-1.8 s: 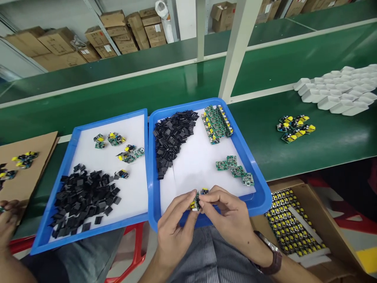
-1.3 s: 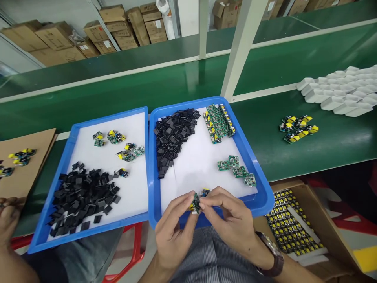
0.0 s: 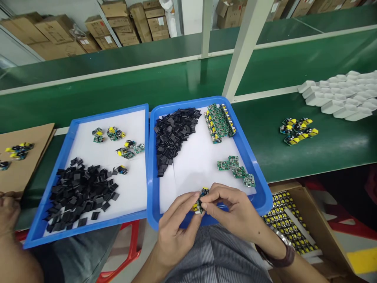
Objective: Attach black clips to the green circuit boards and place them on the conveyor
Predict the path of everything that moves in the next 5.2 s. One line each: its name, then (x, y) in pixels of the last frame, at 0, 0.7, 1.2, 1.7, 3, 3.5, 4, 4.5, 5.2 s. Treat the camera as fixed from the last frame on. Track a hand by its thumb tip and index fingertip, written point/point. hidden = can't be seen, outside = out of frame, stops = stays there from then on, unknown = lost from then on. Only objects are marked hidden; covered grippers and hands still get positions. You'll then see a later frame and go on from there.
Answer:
green circuit board with yellow part: (197, 206) (197, 207) (197, 211) (197, 211) (193, 216) (192, 222) (268, 154) (290, 127) (289, 137)
black plastic clip: (200, 204) (202, 203) (205, 207) (205, 207) (201, 216) (199, 218) hidden hidden hidden
green circuit board with yellow part: (204, 192) (204, 192) (204, 192) (204, 192) (204, 192) (204, 192) (204, 192) (200, 193) (195, 194)
left hand: (196, 212)/(202, 197) (199, 212)/(203, 197) (200, 216)/(204, 202) (201, 217)/(201, 201) (196, 225)/(201, 205) (198, 232)/(203, 212) (202, 201)/(201, 181) unknown
right hand: (204, 204)/(200, 205) (206, 204)/(202, 204) (205, 205)/(205, 208) (206, 205)/(206, 204) (204, 225)/(199, 195) (202, 227)/(197, 204) (272, 158)/(273, 148) (290, 127)/(302, 120) (187, 145)/(182, 139)

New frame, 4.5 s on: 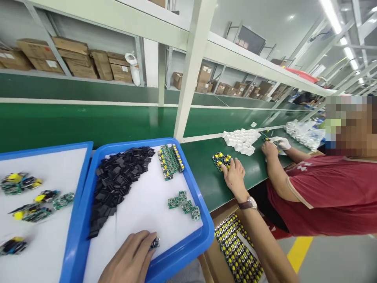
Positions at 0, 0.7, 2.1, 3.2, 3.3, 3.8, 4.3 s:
green circuit board with yellow part: (223, 167) (220, 176) stops
green circuit board with yellow part: (150, 253) (144, 257) (147, 255) stops
black plastic clip: hidden hidden (140, 246) (149, 264) (150, 264) (149, 273) (148, 271)
right hand: (223, 167)/(230, 161) (141, 191)/(137, 184) (141, 246)/(133, 242) (154, 268)/(150, 257) (155, 270)/(149, 261) (156, 275)/(151, 274) (154, 271)/(151, 269)

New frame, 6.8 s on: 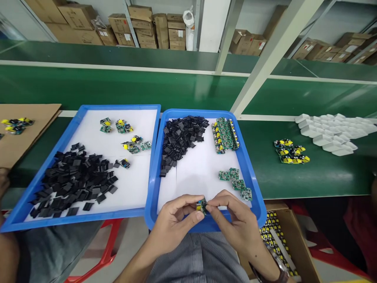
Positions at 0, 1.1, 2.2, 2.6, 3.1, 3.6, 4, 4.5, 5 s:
green circuit board with yellow part: (201, 207) (200, 209) (198, 208) (199, 208) (198, 209) (197, 209) (198, 211) (197, 214) (193, 207)
black plastic clip: (207, 208) (204, 207) (203, 207) (203, 209) (203, 209) (202, 209) (203, 211) (201, 211) (198, 207)
left hand: (201, 215)/(205, 199) (198, 216)/(203, 202) (196, 218)/(204, 199) (196, 218)/(205, 199) (195, 220)/(203, 200) (195, 220)/(203, 201) (196, 219)/(204, 202) (195, 220)/(205, 202) (192, 218)/(196, 198)
right hand: (211, 208)/(209, 208) (207, 211)/(205, 209) (210, 216)/(201, 206) (209, 215)/(203, 210) (209, 213)/(203, 205) (208, 217)/(200, 208) (206, 214)/(203, 208) (204, 211)/(202, 213) (205, 223)/(200, 206)

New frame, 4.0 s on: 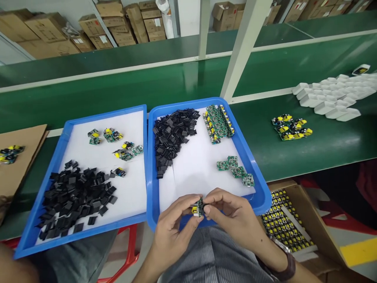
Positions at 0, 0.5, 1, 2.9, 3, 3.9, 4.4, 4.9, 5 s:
green circuit board with yellow part: (198, 208) (197, 211) (193, 205) (302, 129) (297, 139) stops
green circuit board with yellow part: (222, 165) (222, 165) (222, 165) (222, 165) (222, 165) (192, 198) (183, 205) (186, 203) (187, 203)
black plastic clip: hidden hidden hidden hidden hidden hidden (195, 185) (195, 201) (196, 202)
left hand: (198, 217)/(202, 199) (197, 217)/(203, 199) (194, 216)/(194, 196) unknown
right hand: (206, 210)/(203, 205) (204, 207)/(202, 210) (206, 219)/(197, 205) (304, 129)/(304, 129) (279, 141)/(276, 138) (188, 145)/(188, 147) (194, 184)/(198, 187) (199, 203)/(195, 193) (200, 206)/(194, 200)

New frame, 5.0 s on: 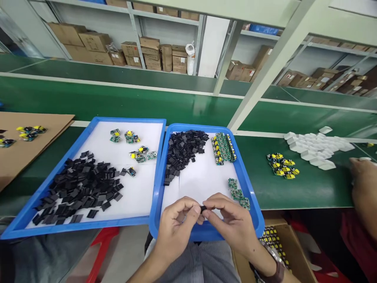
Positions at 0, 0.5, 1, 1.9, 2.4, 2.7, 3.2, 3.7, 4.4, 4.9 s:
green circuit board with yellow part: (192, 211) (194, 211) (198, 205) (199, 208) (198, 206) (195, 207) (200, 210) (242, 192) (282, 176) (282, 176)
black plastic clip: (203, 209) (219, 210) (215, 207) (204, 207) (203, 206) (199, 204) (203, 207) hidden hidden hidden
green circuit board with yellow part: (237, 194) (237, 194) (237, 194) (237, 194) (237, 194) (237, 194) (237, 194) (237, 194) (232, 192) (219, 197)
green circuit board with yellow part: (233, 184) (233, 184) (233, 184) (233, 184) (233, 184) (233, 184) (233, 184) (233, 184) (233, 184) (220, 178)
left hand: (198, 207)/(201, 217) (190, 211)/(193, 193) (192, 206)/(198, 197) (201, 218)/(204, 199) (199, 215)/(202, 196) (194, 215)/(198, 196) (196, 216)/(203, 197) (204, 215)/(215, 203) (218, 211)/(223, 191) (205, 214)/(211, 196)
right hand: (206, 214)/(203, 206) (222, 208)/(220, 205) (217, 209)/(217, 205) (206, 210)/(205, 207) (209, 216)/(206, 203) (201, 221)/(200, 200) (201, 220)/(202, 206) unknown

